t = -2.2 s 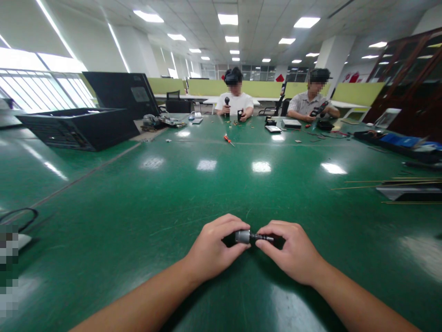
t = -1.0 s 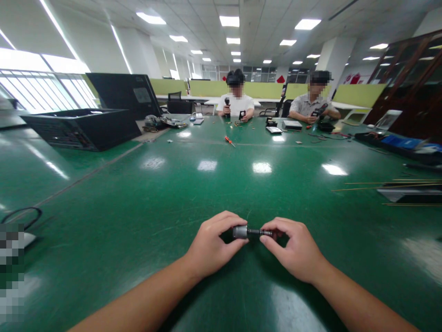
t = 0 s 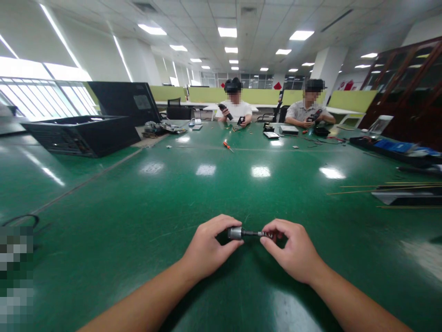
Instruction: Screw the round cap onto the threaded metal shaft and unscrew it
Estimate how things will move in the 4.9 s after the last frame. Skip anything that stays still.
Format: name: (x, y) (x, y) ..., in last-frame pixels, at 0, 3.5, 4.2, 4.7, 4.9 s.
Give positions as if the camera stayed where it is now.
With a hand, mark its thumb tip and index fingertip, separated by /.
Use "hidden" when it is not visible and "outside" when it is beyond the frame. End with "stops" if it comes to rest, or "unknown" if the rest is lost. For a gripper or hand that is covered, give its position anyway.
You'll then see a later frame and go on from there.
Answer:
grey cylindrical metal part with shaft: (235, 233) hidden (246, 239) stops
right hand: (264, 239)/(262, 240) (286, 210)/(270, 213) (263, 251)/(256, 236) (258, 248)/(255, 246) (261, 248)/(256, 238)

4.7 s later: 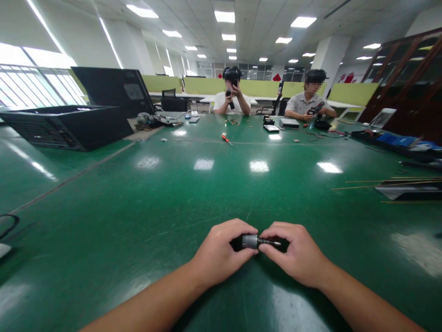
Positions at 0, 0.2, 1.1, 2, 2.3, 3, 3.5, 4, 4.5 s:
grey cylindrical metal part with shaft: (250, 242) (250, 240) (251, 242) (251, 241) (249, 240) (248, 238) (247, 237) (246, 236) (245, 233)
small threaded metal sleeve: (268, 242) (268, 240) (269, 243) (270, 242) (268, 240) (267, 238) (267, 237) (269, 235) (272, 233)
left hand: (256, 249)/(260, 238) (255, 247)/(259, 236) (257, 251)/(261, 237) (256, 250)/(260, 236) (256, 248)/(259, 235) (254, 245)/(257, 232) (253, 245)/(256, 231) (252, 243)/(255, 229) (250, 241)/(254, 228)
right hand: (261, 247)/(259, 245) (264, 248)/(259, 238) (261, 247)/(257, 247) (264, 247)/(260, 248) (264, 245)/(260, 245) (266, 243)/(261, 241) (266, 242)/(262, 240) (268, 241)/(263, 239) (270, 238)/(266, 237)

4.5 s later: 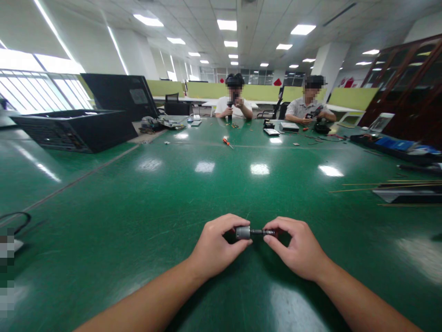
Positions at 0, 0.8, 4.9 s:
grey cylindrical metal part with shaft: (243, 232) (242, 230) (173, 247)
left hand: (249, 240)/(252, 227) (249, 238)/(251, 225) (198, 255)/(192, 237)
right hand: (268, 238)/(264, 236) (269, 234)/(267, 235) (282, 212)/(271, 213)

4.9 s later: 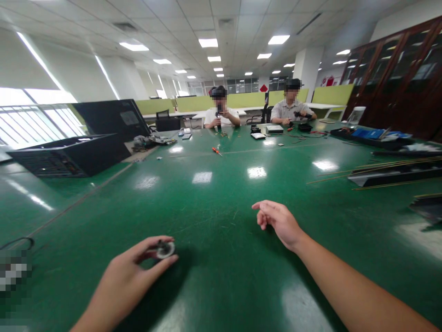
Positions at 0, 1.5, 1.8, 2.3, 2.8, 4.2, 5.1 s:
grey cylindrical metal part with shaft: (165, 249) (233, 236) (233, 236) (233, 236) (232, 235) (230, 233) (229, 231)
left hand: (187, 253)/(183, 239) (238, 242)/(240, 231) (239, 242)/(240, 231) (239, 242)/(240, 231) (238, 242)/(240, 230) (237, 239)/(237, 228) (235, 237)/(235, 225)
right hand: (259, 207)/(252, 210) (245, 241)/(240, 235) (244, 241)/(241, 239) (245, 240)/(241, 240) (246, 240)/(243, 239) (246, 236)/(244, 236) (248, 233)/(246, 234)

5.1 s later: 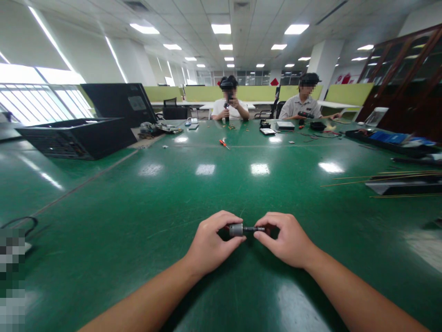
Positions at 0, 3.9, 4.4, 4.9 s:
grey cylindrical metal part with shaft: (237, 230) hidden hidden (169, 239)
right hand: (257, 234)/(255, 234) (273, 201)/(264, 213) (272, 206)/(263, 214) (268, 211)/(261, 210)

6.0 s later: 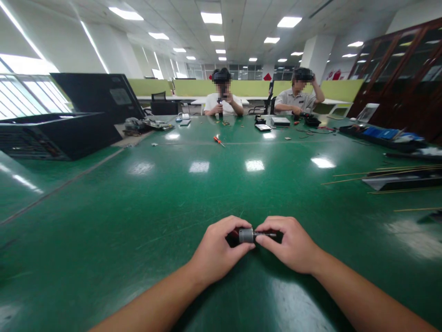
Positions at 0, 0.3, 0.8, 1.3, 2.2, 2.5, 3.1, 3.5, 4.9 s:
grey cylindrical metal part with shaft: (246, 236) (246, 235) (246, 235) (245, 235) (245, 235) (244, 233) (243, 232) (242, 230) (239, 227)
small threaded metal sleeve: (264, 234) (264, 234) (265, 235) (264, 235) (263, 233) (263, 233) (264, 230) (265, 228) (268, 223)
left hand: (251, 244)/(252, 230) (251, 245)/(251, 231) (252, 245)/(253, 230) (251, 245)/(252, 230) (250, 243)/(251, 229) (250, 243)/(250, 228) (250, 242)/(249, 226) (250, 240)/(248, 225) (245, 235)/(243, 220)
right hand: (257, 239)/(254, 238) (256, 242)/(254, 241) (258, 240)/(256, 242) (260, 241)/(256, 242) (258, 240)/(256, 239) (259, 238)/(256, 238) (260, 235)/(259, 235) (261, 233)/(260, 234) (266, 227)/(266, 228)

